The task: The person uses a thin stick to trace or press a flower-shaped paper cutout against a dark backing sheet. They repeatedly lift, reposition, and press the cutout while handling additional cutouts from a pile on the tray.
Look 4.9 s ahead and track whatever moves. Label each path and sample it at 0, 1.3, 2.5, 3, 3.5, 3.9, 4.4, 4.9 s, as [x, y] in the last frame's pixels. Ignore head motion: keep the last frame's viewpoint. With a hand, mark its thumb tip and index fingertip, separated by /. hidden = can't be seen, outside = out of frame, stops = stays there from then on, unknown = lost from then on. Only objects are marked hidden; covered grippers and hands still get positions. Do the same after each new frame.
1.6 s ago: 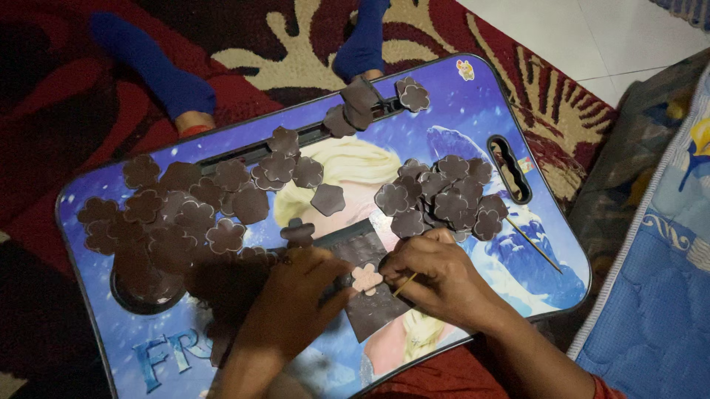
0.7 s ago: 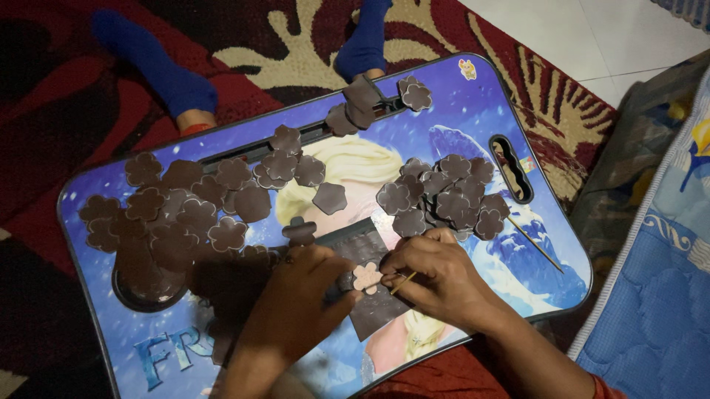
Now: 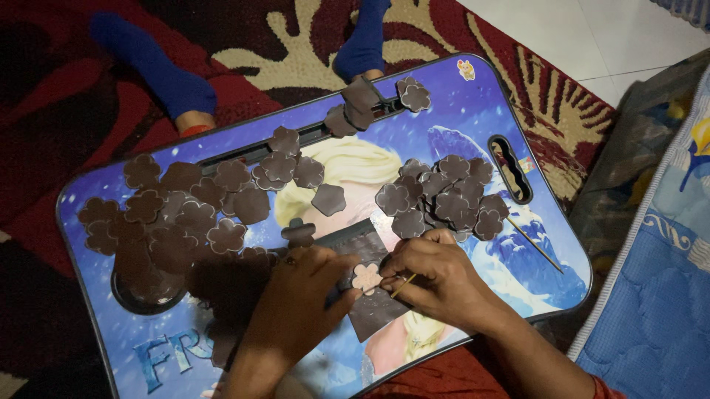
thin wooden stick: [404, 284] [400, 285] [392, 271] [399, 275] [401, 273] [399, 263] [402, 255] [403, 246]
dark brown cutout piece: [368, 288] [367, 287] hidden hidden hidden hidden hidden [370, 272]
left hand: [355, 297]/[353, 263] [355, 292]/[354, 265] [407, 324]/[371, 288] [408, 328]/[375, 298] [408, 330]/[372, 307] [406, 326]/[368, 288] [405, 329]/[373, 280] [401, 327]/[367, 278]
right hand: [386, 289]/[386, 278] [388, 291]/[382, 279] [384, 275]/[377, 279] [377, 288]/[375, 280] [378, 288]/[377, 280] [377, 275]/[375, 277] [382, 265]/[373, 269] [389, 253]/[386, 258]

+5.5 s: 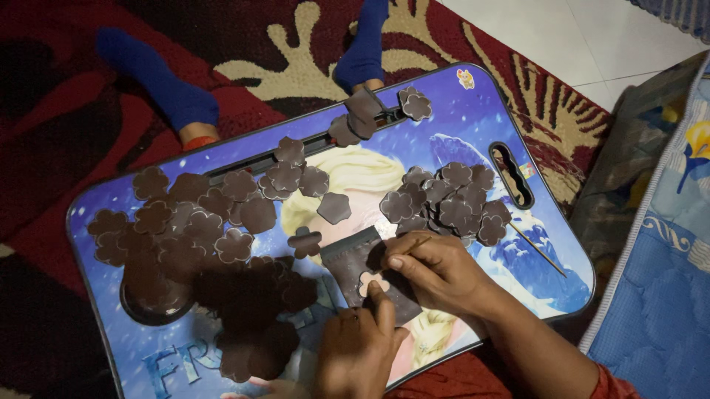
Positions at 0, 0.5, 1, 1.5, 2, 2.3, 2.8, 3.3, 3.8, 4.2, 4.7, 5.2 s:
thin wooden stick: [408, 249] [406, 253] [406, 251] [410, 254] [413, 256] [414, 257] [414, 260] [413, 258] [413, 265] [413, 274] stops
left hand: [404, 335]/[371, 287] [396, 336]/[368, 289] [395, 339]/[374, 280] [388, 336]/[370, 279] [387, 323]/[369, 278] [366, 302]/[369, 279] [369, 296]/[366, 286] [370, 293]/[367, 284] [371, 290]/[364, 289] [367, 293]/[360, 292] [370, 292]/[366, 285] [368, 289]/[355, 294]
right hand: [392, 261]/[394, 265] [388, 263]/[384, 265] [389, 264]/[391, 267] [393, 263]/[391, 268] [405, 262]/[397, 264] [403, 263]/[394, 263] [399, 267]/[393, 270] [402, 262]/[395, 263] [400, 273]/[404, 279] [395, 286]/[399, 292] stops

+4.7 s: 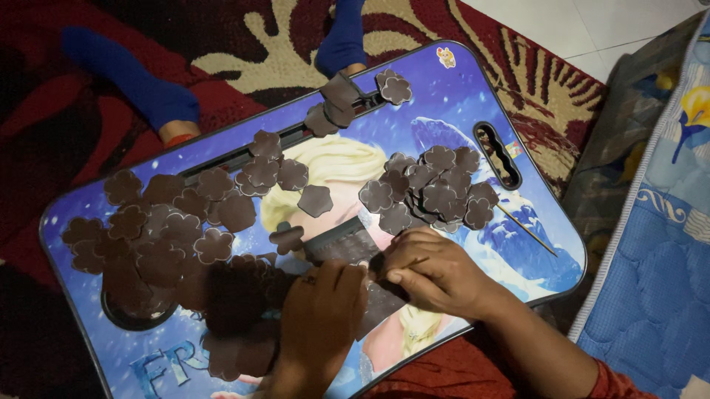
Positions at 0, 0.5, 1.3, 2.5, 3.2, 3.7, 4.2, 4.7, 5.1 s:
thin wooden stick: [407, 265] [407, 267] [406, 269] [397, 269] [405, 247] [401, 250] [399, 252] [415, 240] [401, 248]
pale pink flower cutout: [362, 270] [362, 273] hidden hidden [361, 272] [361, 273] [361, 273] [360, 278] [341, 259]
dark brown cutout piece: hidden hidden hidden hidden hidden hidden hidden [362, 275] [345, 257]
left hand: [365, 282]/[361, 275] [363, 279]/[351, 284] [364, 277]/[353, 280] [356, 277]/[355, 270] [369, 279]/[354, 271] [368, 281]/[355, 272] [367, 281]/[353, 270] [371, 289]/[355, 260] [339, 265]/[327, 254]
right hand: [392, 277]/[392, 275] [389, 278]/[389, 278] [385, 282]/[385, 282] [377, 283]/[377, 283] [393, 254]/[397, 258] [388, 259]/[389, 263] [388, 261]/[389, 263] [414, 238]/[404, 255] [412, 247]/[389, 243]

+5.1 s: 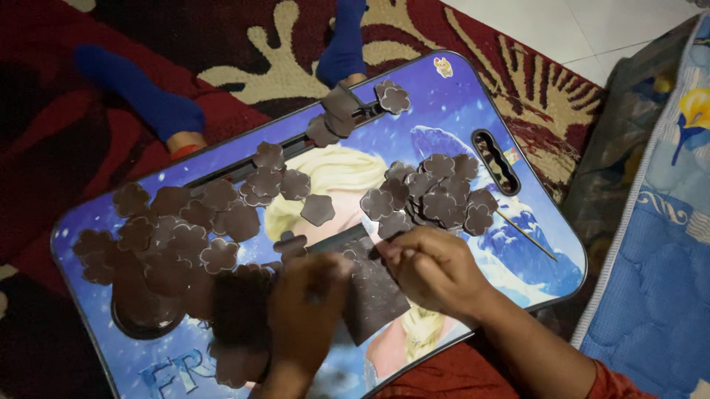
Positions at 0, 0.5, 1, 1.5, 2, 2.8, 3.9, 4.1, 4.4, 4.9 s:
thin wooden stick: [404, 254] [353, 252] [355, 254] [362, 255] hidden hidden hidden hidden [389, 246] [398, 245]
pale pink flower cutout: [344, 266] [323, 250] [319, 251] [321, 253] [344, 270] [366, 271] [401, 248] [388, 253] [364, 262] [366, 264]
dark brown cutout piece: [348, 264] [326, 251] [326, 251] [335, 256] [427, 186] stops
dark brown cutout piece: [242, 223] [242, 223] [242, 223] [242, 223] [242, 223] [243, 216] [362, 255] [363, 260] [358, 266] [359, 267]
left hand: [342, 272]/[331, 261] [321, 256]/[310, 243] [327, 252]/[317, 241] [327, 253]/[317, 244] [356, 265]/[352, 257] [287, 233]/[273, 216] [367, 268]/[348, 236] [374, 282]/[355, 248] [366, 289]/[355, 252] [362, 289]/[351, 252]
right hand: [415, 253]/[392, 249] [361, 269]/[356, 239] [362, 269]/[348, 244] [363, 272]/[363, 260] [422, 230]/[431, 191] [382, 264]/[380, 262] [423, 242]/[417, 236] [404, 244]/[397, 244] [376, 254]/[371, 254] [392, 253]/[381, 241]

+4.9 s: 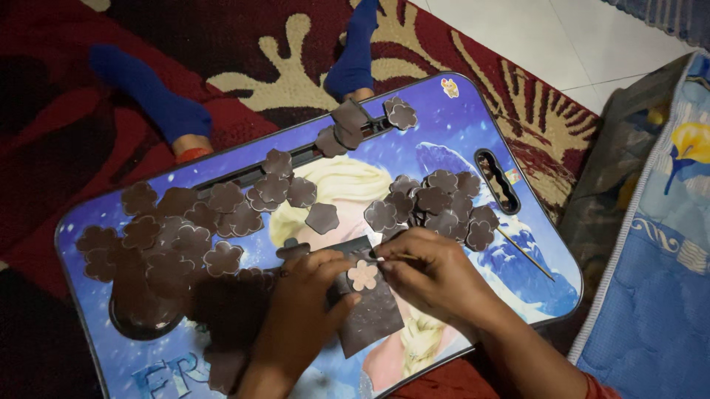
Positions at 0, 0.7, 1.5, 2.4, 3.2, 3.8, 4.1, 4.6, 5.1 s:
thin wooden stick: [395, 258] [384, 269] [382, 270] [380, 273] [379, 272] [387, 269] [406, 240] [401, 243] [387, 253]
left hand: [357, 301]/[348, 262] [354, 299]/[347, 265] [346, 296]/[342, 271] [347, 297]/[338, 276] [346, 295]/[338, 276] [352, 310]/[361, 280] [369, 301]/[358, 290] [370, 317]/[364, 283] [376, 315]/[364, 283]
right hand: [389, 265]/[379, 253] [382, 277]/[378, 265] [383, 277]/[376, 264] [382, 277]/[376, 265] [378, 279]/[376, 266] [381, 276]/[379, 267] [408, 234]/[392, 257] [379, 256]/[372, 256] [370, 269]/[364, 266]

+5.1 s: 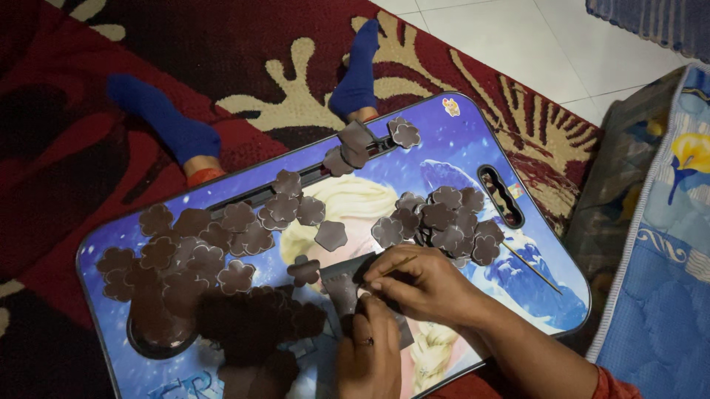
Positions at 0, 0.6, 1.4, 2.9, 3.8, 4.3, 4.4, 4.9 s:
thin wooden stick: [394, 267] [398, 265] [405, 270] [414, 280] [412, 280] [412, 277] [412, 280] [407, 287]
left hand: [384, 330]/[371, 297] [394, 337]/[374, 294] [388, 333]/[372, 290] [369, 312]/[369, 297] stops
right hand: [377, 283]/[371, 280] [382, 282]/[378, 279] [392, 285]/[385, 281] [399, 296]/[395, 293] [396, 298]/[390, 293] [397, 294]/[393, 291] [392, 300]/[389, 295] [390, 309]/[390, 302]

